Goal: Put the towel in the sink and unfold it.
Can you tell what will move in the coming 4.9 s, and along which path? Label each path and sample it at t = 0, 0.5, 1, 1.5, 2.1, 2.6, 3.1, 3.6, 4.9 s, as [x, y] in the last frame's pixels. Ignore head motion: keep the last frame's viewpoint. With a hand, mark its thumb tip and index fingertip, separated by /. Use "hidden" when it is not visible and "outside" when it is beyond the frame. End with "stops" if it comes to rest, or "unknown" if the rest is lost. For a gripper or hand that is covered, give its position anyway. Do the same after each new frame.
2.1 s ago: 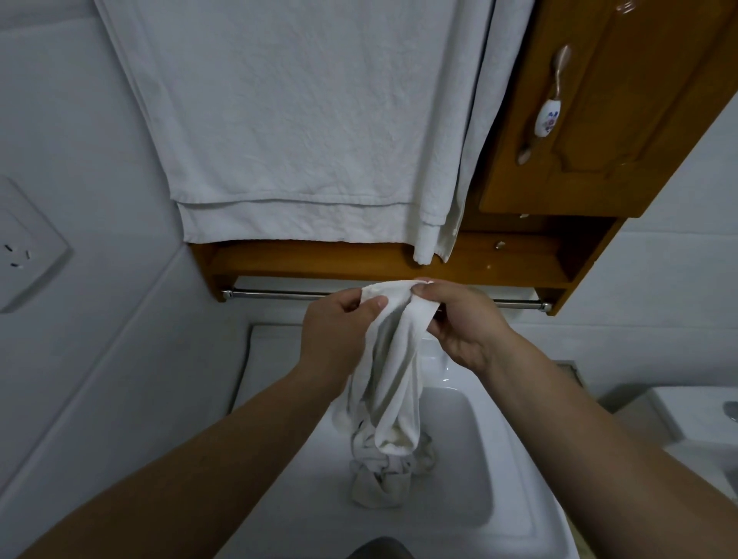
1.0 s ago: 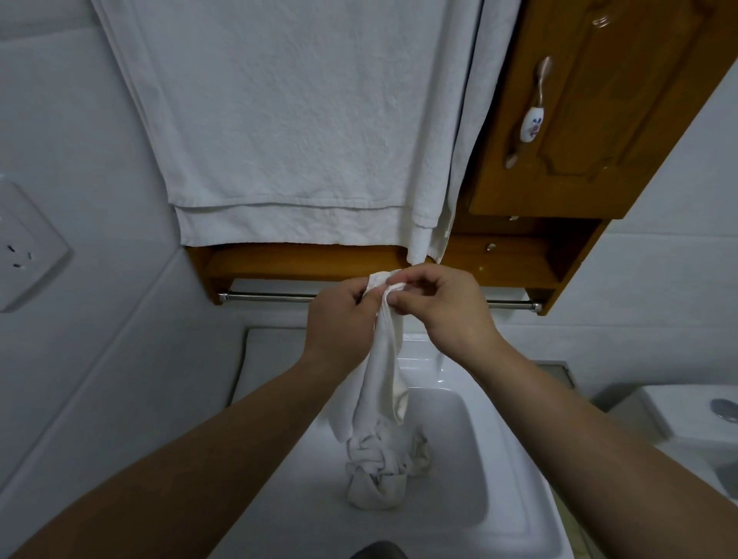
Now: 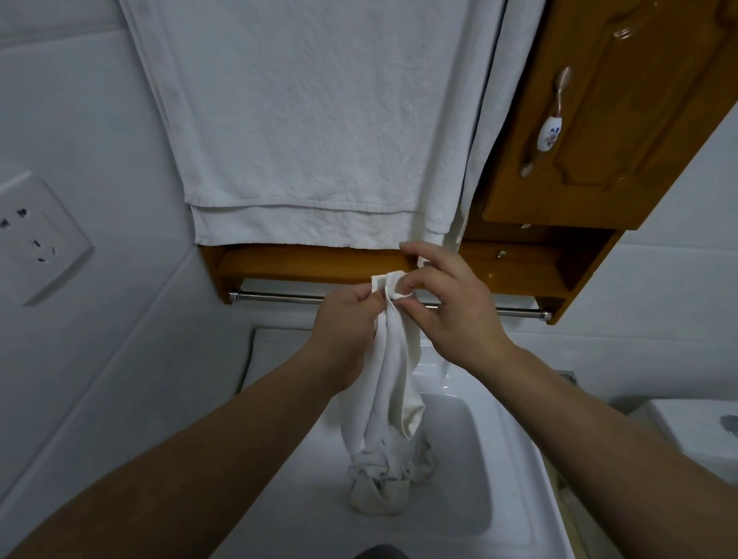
white hand towel: [387, 369] [403, 386] [391, 370] [399, 376] [396, 367] [401, 367] [385, 361] [402, 366] [415, 363]
left hand: [388, 289]/[405, 291] [388, 291]/[404, 295] [389, 294]/[406, 299] [392, 302]/[405, 299] [403, 296]/[414, 303] [389, 297]/[410, 296] [382, 291]/[405, 285] [388, 290]/[411, 291] [395, 306]/[399, 296]
right hand: [397, 295]/[403, 291] [401, 292]/[407, 291] [400, 292]/[403, 290] [401, 292]/[396, 282] [402, 302]/[398, 284] [401, 293]/[402, 279] [395, 284]/[397, 277] [407, 288]/[403, 276] [402, 258]/[411, 255]

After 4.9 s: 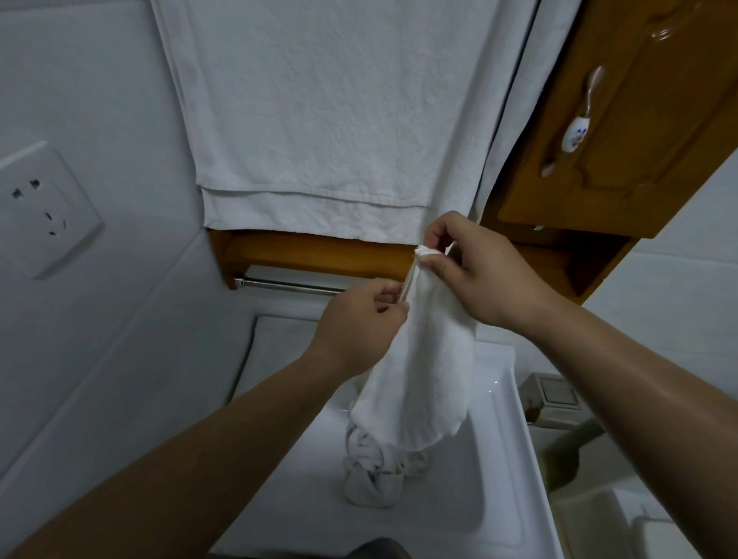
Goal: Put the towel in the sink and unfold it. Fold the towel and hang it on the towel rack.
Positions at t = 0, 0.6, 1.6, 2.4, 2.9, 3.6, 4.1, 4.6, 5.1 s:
white hand towel: [424, 360] [444, 355] [405, 342] [385, 310] [447, 284] [492, 351] [535, 357] [513, 337] [501, 347]
left hand: [407, 301]/[411, 291] [434, 343]/[419, 310] [389, 250]/[400, 248] [371, 233]/[382, 234] [386, 216]/[391, 217] [477, 258]/[467, 259] [511, 328]/[504, 334] [489, 300]/[482, 300] [473, 301]/[451, 304]
right hand: [418, 253]/[427, 251] [424, 272]/[421, 262] [421, 287]/[419, 266] [450, 287]/[445, 278] [515, 185]/[505, 172] [573, 262]/[565, 261] [593, 329]/[579, 330] [531, 326]/[529, 306] [495, 316]/[509, 309]

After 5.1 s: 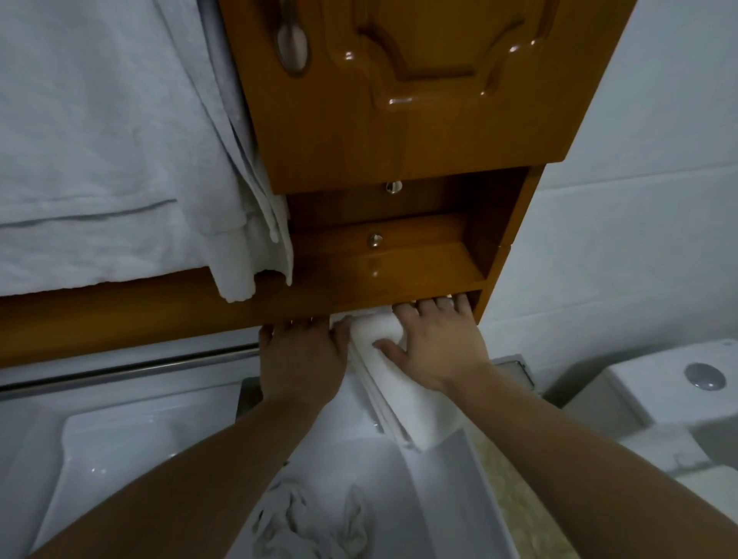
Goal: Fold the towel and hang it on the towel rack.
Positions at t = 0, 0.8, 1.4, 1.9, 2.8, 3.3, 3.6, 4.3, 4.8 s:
white hand towel: [401, 380] [380, 387] [374, 362] [387, 373] [380, 365] stops
left hand: [342, 324]/[320, 333] [320, 336]/[294, 342] [319, 338]/[295, 343] [319, 340]/[295, 343] [362, 422]/[340, 384] [349, 394]/[343, 382] [344, 412]/[336, 400] [333, 420]/[332, 420] [322, 492]/[330, 485]
right hand: [379, 339]/[404, 317] [341, 318]/[373, 332] [368, 324]/[397, 328] [363, 303]/[370, 305] [364, 298]/[393, 322] [364, 302]/[395, 326] [364, 303]/[398, 328] [361, 302]/[400, 328] [360, 302]/[390, 325]

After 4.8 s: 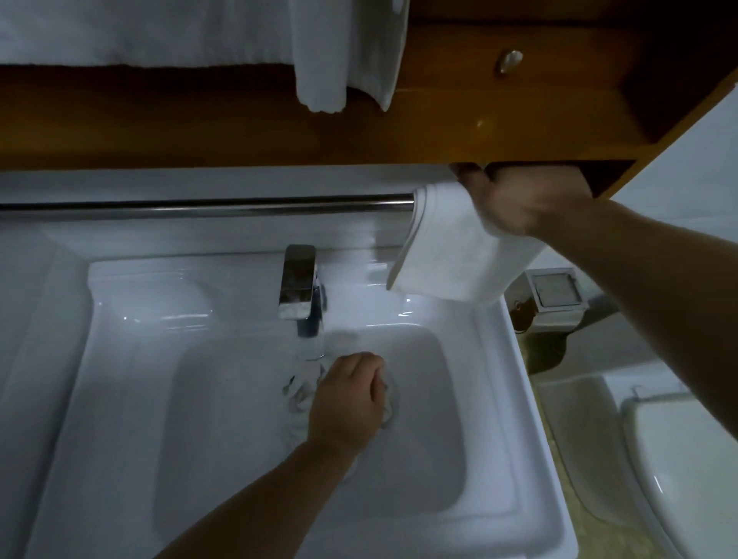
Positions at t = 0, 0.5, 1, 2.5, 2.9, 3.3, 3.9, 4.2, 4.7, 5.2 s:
white hand towel: [307, 398] [307, 398] [319, 428] hidden hidden hidden hidden hidden hidden hidden
left hand: [372, 369]/[377, 363] [314, 416]/[283, 381] [305, 414]/[286, 382] [228, 334]/[200, 328] outside unknown
right hand: [455, 161]/[477, 201] [427, 250]/[436, 215] [382, 415]/[372, 388] [218, 383]/[223, 256] outside/[272, 106] unknown

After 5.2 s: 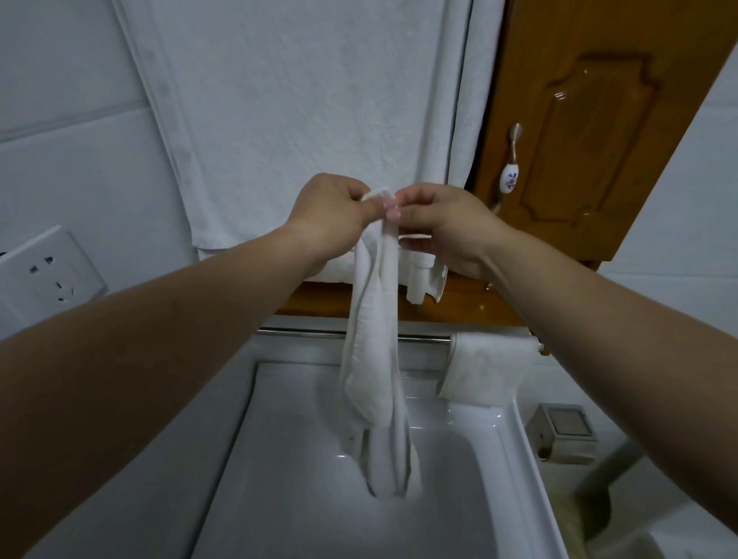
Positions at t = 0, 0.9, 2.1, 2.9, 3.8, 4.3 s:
white hand towel: [376, 352] [363, 339] [385, 360] [359, 348] [375, 354] [377, 334]
left hand: [393, 195]/[368, 224] [285, 179]/[288, 185] [407, 274]/[378, 290] [274, 259]/[258, 260] [378, 265]/[355, 277] [353, 272]/[328, 281]
right hand: [386, 218]/[389, 209] [385, 317]/[391, 320] [392, 271]/[385, 267] [432, 311]/[436, 320] [411, 279]/[409, 285] [444, 301]/[442, 306]

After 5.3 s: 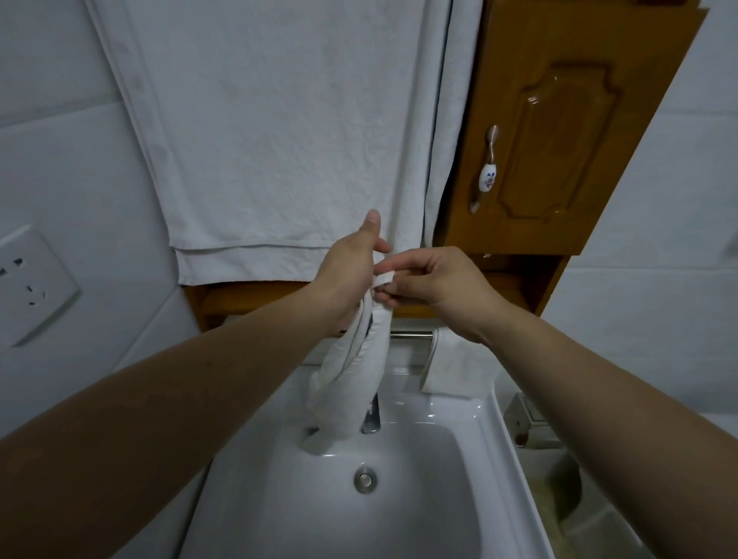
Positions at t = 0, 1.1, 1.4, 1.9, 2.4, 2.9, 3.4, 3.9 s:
white hand towel: [353, 369] [405, 353] [387, 364] [399, 355] [386, 351] [407, 336] [426, 351] [428, 332]
left hand: [373, 209]/[394, 249] [402, 280]/[405, 271] [399, 264]/[407, 265] [400, 259]/[410, 253] [396, 257]/[404, 250] [400, 285]/[406, 284] [390, 328]/[390, 323] [381, 346]/[382, 310]
right hand: [390, 283]/[376, 273] [421, 265]/[409, 262] [418, 263]/[406, 258] [411, 260]/[412, 257] [407, 247]/[398, 253] [408, 226]/[405, 238] [411, 237]/[402, 235] [420, 227]/[412, 229]

